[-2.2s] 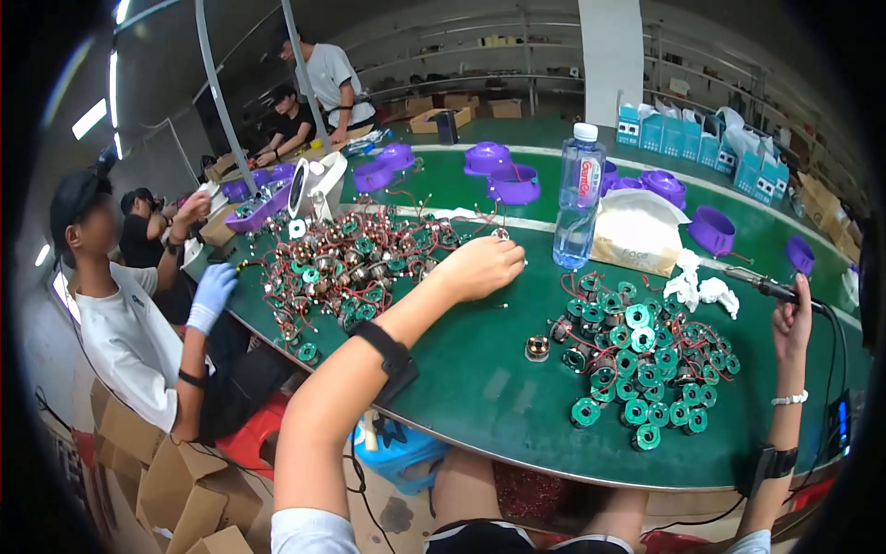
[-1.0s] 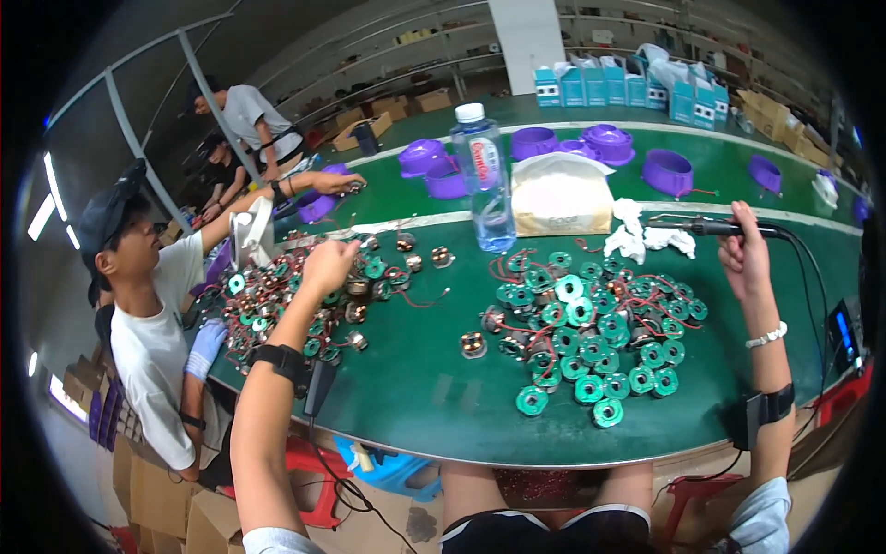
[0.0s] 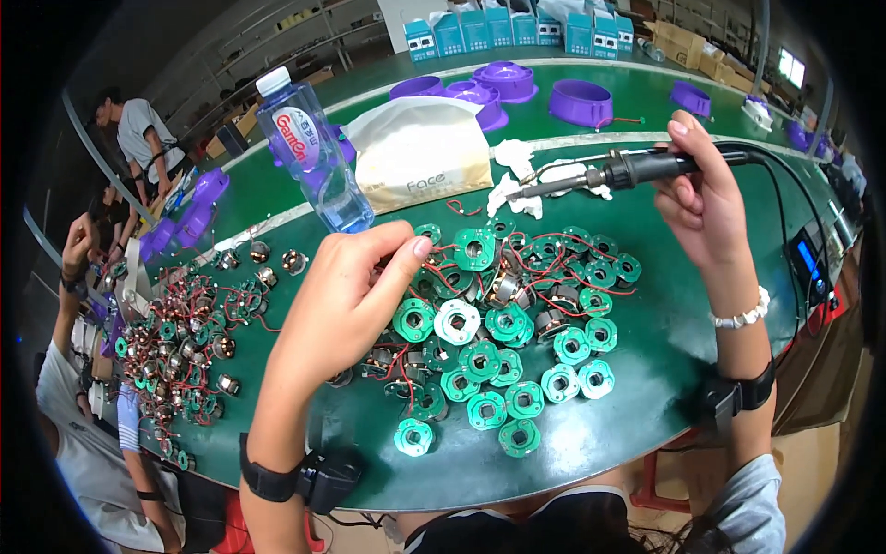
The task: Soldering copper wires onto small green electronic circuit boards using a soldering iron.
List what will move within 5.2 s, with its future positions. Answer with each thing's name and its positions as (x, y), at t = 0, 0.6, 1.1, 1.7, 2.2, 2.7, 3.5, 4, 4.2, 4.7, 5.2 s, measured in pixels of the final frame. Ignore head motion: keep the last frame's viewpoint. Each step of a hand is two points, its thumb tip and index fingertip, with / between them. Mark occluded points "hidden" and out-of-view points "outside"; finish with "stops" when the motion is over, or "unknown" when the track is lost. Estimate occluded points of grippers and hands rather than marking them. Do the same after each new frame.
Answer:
black soldering iron: (648, 166) (643, 202) (617, 225) (590, 229) (586, 232) (576, 236) (576, 238) (575, 239) (574, 239) (601, 212) (667, 190)
bunch of red and black wires: (422, 259) (384, 269) (391, 272) (387, 276) (388, 277) (388, 277) (388, 276) (388, 276) (387, 276) (383, 276) (395, 260)
green circuit board with coil: (473, 249) (461, 250) (462, 252) (463, 250) (462, 250) (459, 252) (455, 254) (453, 254) (452, 254) (468, 246) (468, 246)
left hand: (423, 242)/(388, 277) (419, 245)/(412, 260) (421, 240)/(410, 261) (417, 244)/(411, 254) (419, 243)/(414, 250) unknown
right hand: (679, 121)/(691, 149) (690, 138)/(708, 171) (668, 164)/(685, 190) (640, 168)/(664, 207) (632, 170)/(660, 210) (623, 183)/(647, 213) (623, 184)/(651, 218) (621, 187)/(650, 220) (620, 188)/(648, 222) (652, 165)/(676, 201) (720, 141)/(711, 134)

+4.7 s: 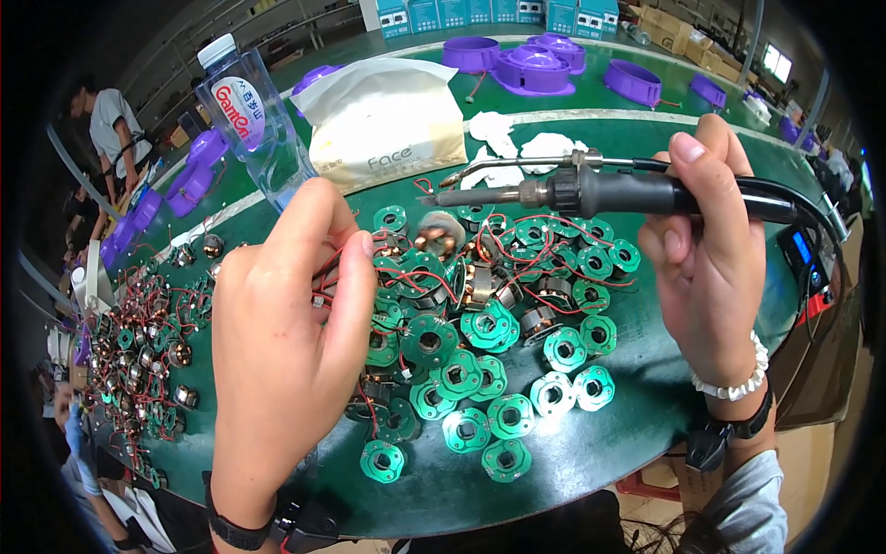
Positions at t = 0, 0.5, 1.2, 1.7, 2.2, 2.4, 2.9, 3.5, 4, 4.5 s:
black soldering iron: (612, 193) (686, 171) (672, 185) (674, 200) (669, 216) (665, 214) (689, 178) (690, 192) (680, 180) (650, 213)
bunch of red and black wires: (327, 277) (341, 255) (343, 225) (336, 258) (333, 254) (329, 250) (320, 267) (352, 286) (395, 274) (359, 298)
green circuit board with coil: (475, 284) (475, 284) (475, 284) (476, 294) (474, 292) (474, 294) (479, 302) (479, 302) (479, 302) (470, 315)
left hand: (355, 235)/(338, 257) (374, 234)/(362, 268) (360, 204)/(368, 227) (382, 263)/(366, 240) (368, 263)/(358, 240) (360, 252)/(356, 232) (349, 235)/(350, 225) (383, 269)/(363, 274) (405, 272)/(413, 259) (401, 281)/(394, 278)
right hand: (680, 136)/(705, 185) (753, 118)/(739, 110) (717, 110)/(730, 127) (717, 120)/(718, 122) (699, 126)/(676, 101) (699, 127)/(675, 100) (731, 112)/(702, 91) (733, 115)/(701, 84) (722, 99)/(726, 86) (714, 132)/(689, 107)

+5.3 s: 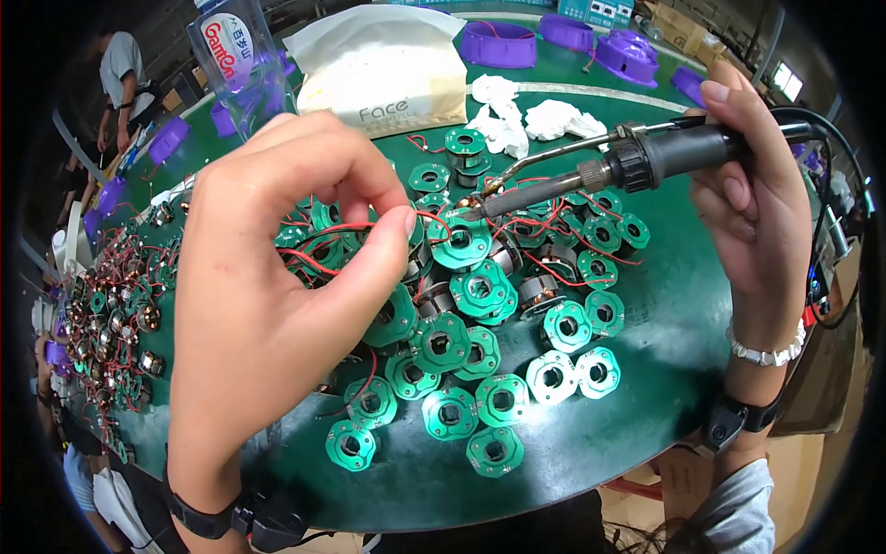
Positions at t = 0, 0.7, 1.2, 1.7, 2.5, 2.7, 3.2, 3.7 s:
black soldering iron: (667, 154) (635, 163) (632, 161) (642, 162) (689, 129) (681, 129) (631, 150) (622, 153)
bunch of red and black wires: (325, 244) (315, 239) (304, 235) (301, 241) (336, 183) (319, 188) (266, 203) (254, 212)
green circuit board with coil: (461, 241) (461, 237) (457, 238) (455, 238) (442, 243) stops
left hand: (366, 221)/(359, 216) (407, 185)/(396, 173) (392, 178)/(378, 167) (405, 181)/(392, 175) (374, 149)/(346, 152) (329, 132)/(308, 120) (329, 219)/(307, 207) (311, 210)/(303, 179)
right hand: (712, 79)/(713, 88) (685, 86)/(697, 106) (682, 84)/(696, 106) (690, 86)/(703, 107) (743, 80)/(740, 92) (734, 82)/(750, 111) (676, 75)/(706, 122) (669, 74)/(700, 121)

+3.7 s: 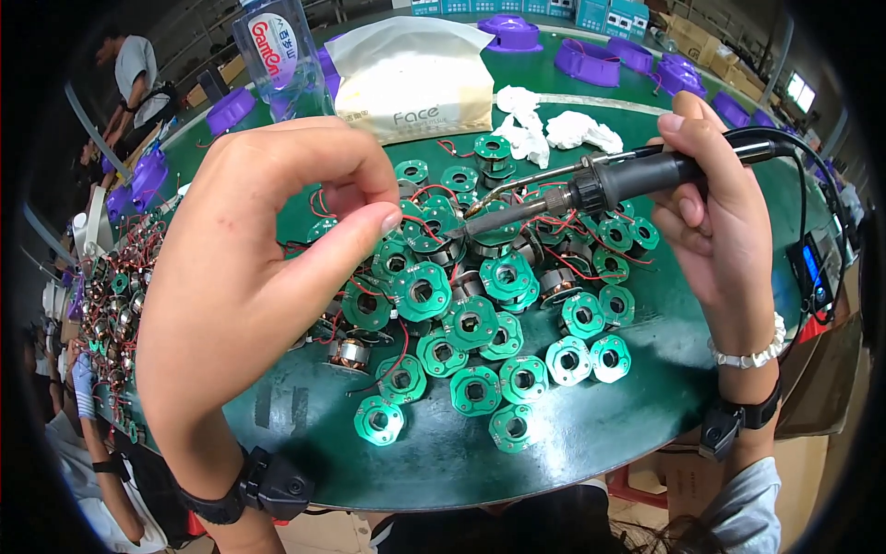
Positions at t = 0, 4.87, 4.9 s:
bunch of red and black wires: (327, 208) (293, 242) (293, 242)
left hand: (375, 211)/(372, 186) (418, 246)/(410, 221) (417, 245)/(408, 221)

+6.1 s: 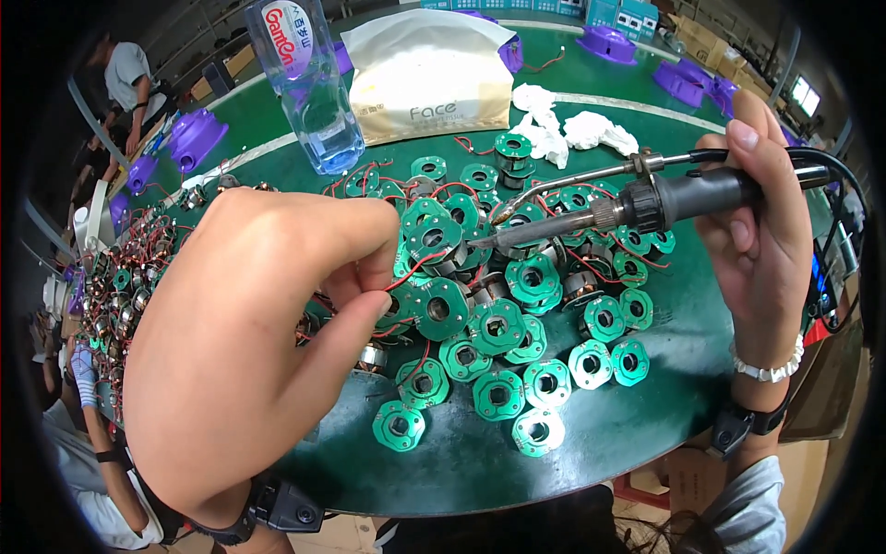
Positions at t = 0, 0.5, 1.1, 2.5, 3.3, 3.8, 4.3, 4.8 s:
black soldering iron: (673, 198) (665, 203) (671, 200) (649, 207) (697, 159) (693, 186) (715, 161) (680, 212)
bunch of red and black wires: (325, 305) (357, 332) (386, 329) (381, 343) (324, 330) (294, 322) (404, 247) (377, 281)
green circuit board with coil: (433, 238) (454, 248) (483, 250) (464, 265) (410, 272) stops
green circuit board with coil: (438, 309) (438, 309) (438, 309) (438, 309) (438, 309) (438, 309) (527, 299) (513, 299)
left hand: (353, 312)/(373, 286) (365, 324)/(387, 303) (382, 315)/(427, 286) (462, 270)/(500, 230) (359, 233)/(354, 185) (331, 334)/(332, 305) (445, 251)/(436, 244) (412, 290)/(414, 246)
right hand: (735, 121)/(721, 111) (722, 130)/(721, 135) (724, 130)/(719, 136) (710, 106)/(721, 134) (777, 152)/(755, 91) (753, 139)/(723, 104) (778, 136)/(748, 98) (737, 141)/(709, 107)

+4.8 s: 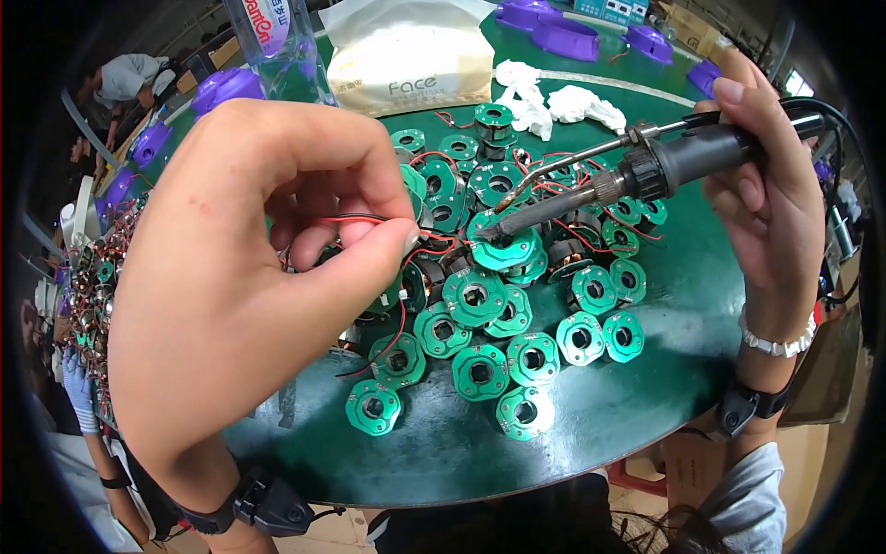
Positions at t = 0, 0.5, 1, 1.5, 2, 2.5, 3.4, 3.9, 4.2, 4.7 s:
black soldering iron: (676, 162) (668, 171) (685, 164) (667, 175) (711, 137) (715, 138) (699, 138) (677, 149) (676, 146) (672, 152)
bunch of red and black wires: (346, 222) (340, 230) (333, 242) (326, 237) (332, 256) (309, 208) (335, 197) (333, 201) (323, 188) hidden
green circuit board with coil: (348, 269) (348, 269) (348, 269) (348, 269) (348, 269) (345, 264) (498, 206) (494, 214) (495, 206) hidden
left hand: (386, 234)/(386, 176) (398, 218)/(405, 163) (400, 245)/(417, 191) (390, 242)/(414, 170) (297, 270)/(290, 193) (324, 231)/(307, 201) (415, 162)/(394, 157) (414, 163)/(396, 178) (390, 156)/(375, 172) unknown
right hand: (729, 83)/(697, 58) (732, 91)/(702, 65) (759, 101)/(726, 68) (744, 102)/(692, 57) (766, 93)/(733, 41) (773, 100)/(744, 48) (772, 78)/(737, 40) (749, 65)/(719, 41) (738, 69)/(716, 57) (740, 79)/(712, 57)

